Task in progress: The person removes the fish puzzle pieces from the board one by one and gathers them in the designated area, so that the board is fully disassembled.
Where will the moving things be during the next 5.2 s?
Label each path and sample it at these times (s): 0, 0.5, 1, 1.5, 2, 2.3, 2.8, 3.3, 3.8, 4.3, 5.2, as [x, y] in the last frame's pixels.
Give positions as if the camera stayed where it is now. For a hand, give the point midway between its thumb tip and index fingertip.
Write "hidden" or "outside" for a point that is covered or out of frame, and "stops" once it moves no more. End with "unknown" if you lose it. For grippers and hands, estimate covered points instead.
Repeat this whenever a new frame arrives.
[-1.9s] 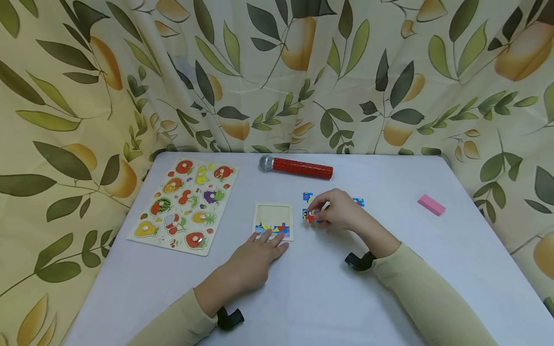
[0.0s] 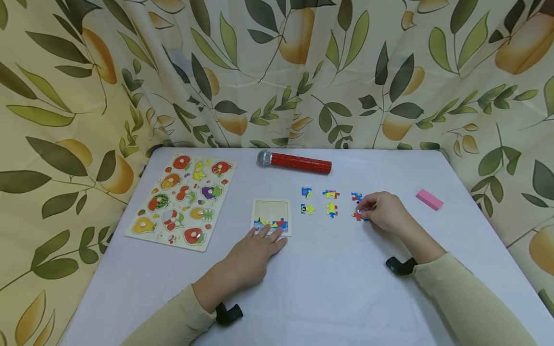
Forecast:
blue corner puzzle piece: [258, 225] [258, 225] [258, 225] [258, 225] [258, 225] [258, 225] [258, 224] [257, 224] [258, 221] [264, 214] [306, 222]
left hand: [285, 247] [286, 245] [279, 227] [266, 220] stops
right hand: [368, 213] [362, 208] [324, 205] [275, 217] [269, 224] [268, 225] [268, 223] [266, 223] [267, 221] [272, 213] [316, 217]

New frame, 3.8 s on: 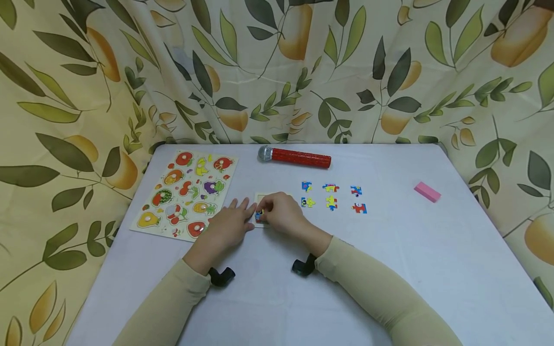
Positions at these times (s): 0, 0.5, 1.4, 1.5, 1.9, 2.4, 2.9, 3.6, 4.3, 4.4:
blue corner puzzle piece: [260, 215] [265, 208] [306, 216] [307, 219] stops
right hand: [268, 215] [273, 207] [316, 211] [317, 213] [317, 216] [316, 217] [311, 214] [276, 215] stops

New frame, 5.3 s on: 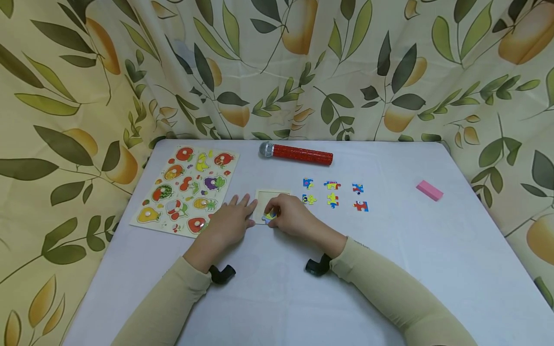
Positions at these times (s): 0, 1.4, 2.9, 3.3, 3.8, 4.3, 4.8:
yellow and blue puzzle piece: [270, 216] [274, 209] [334, 220] [334, 220] [333, 220] [338, 219] [338, 219]
right hand: [276, 220] [281, 207] [343, 218] [343, 218] [344, 217] [331, 209] [301, 207]

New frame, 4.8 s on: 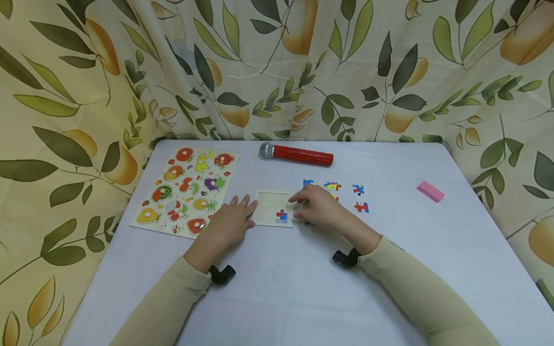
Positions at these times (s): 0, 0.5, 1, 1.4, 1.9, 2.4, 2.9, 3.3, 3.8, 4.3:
blue corner puzzle piece with red tab: [281, 217] [282, 218] [282, 217] [282, 217] [282, 214] [282, 212] [301, 210] [348, 216] [365, 222] [365, 222]
right hand: [301, 208] [289, 219] [290, 220] [290, 219] [289, 217] [288, 216] [307, 212] [353, 216] [372, 222] [372, 221]

